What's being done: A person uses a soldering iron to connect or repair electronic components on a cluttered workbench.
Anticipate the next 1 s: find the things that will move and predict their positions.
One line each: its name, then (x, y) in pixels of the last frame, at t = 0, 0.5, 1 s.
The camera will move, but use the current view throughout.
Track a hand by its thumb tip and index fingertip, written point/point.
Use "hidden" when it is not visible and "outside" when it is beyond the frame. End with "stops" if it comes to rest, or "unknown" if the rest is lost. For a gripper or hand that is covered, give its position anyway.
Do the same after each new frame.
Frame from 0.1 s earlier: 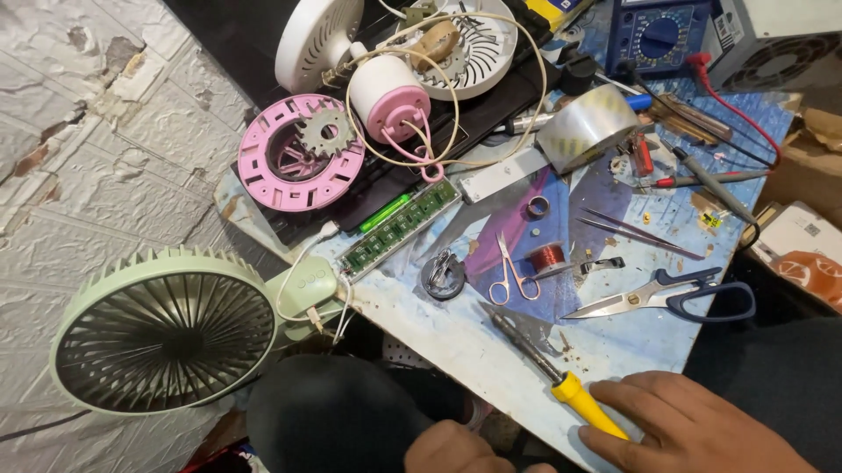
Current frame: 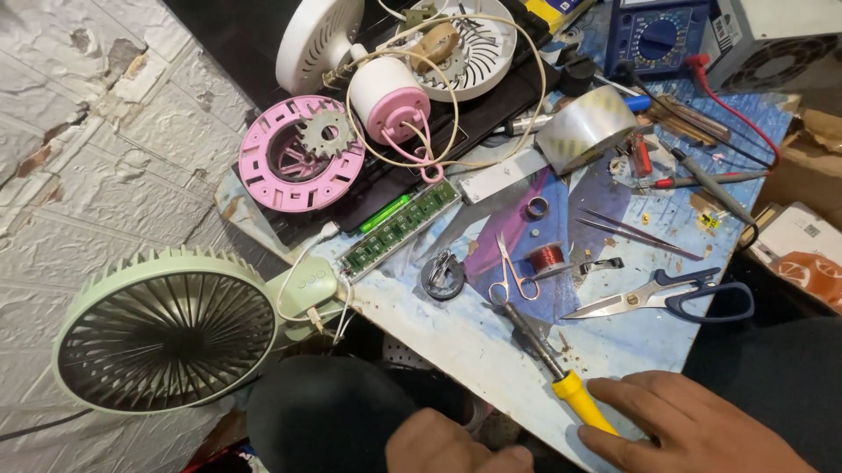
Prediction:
left hand: (493, 437)/(480, 461) (473, 271)/(475, 254) (493, 348)/(491, 345)
right hand: (617, 465)/(573, 428) (604, 452)/(567, 414) (581, 443)/(562, 411)

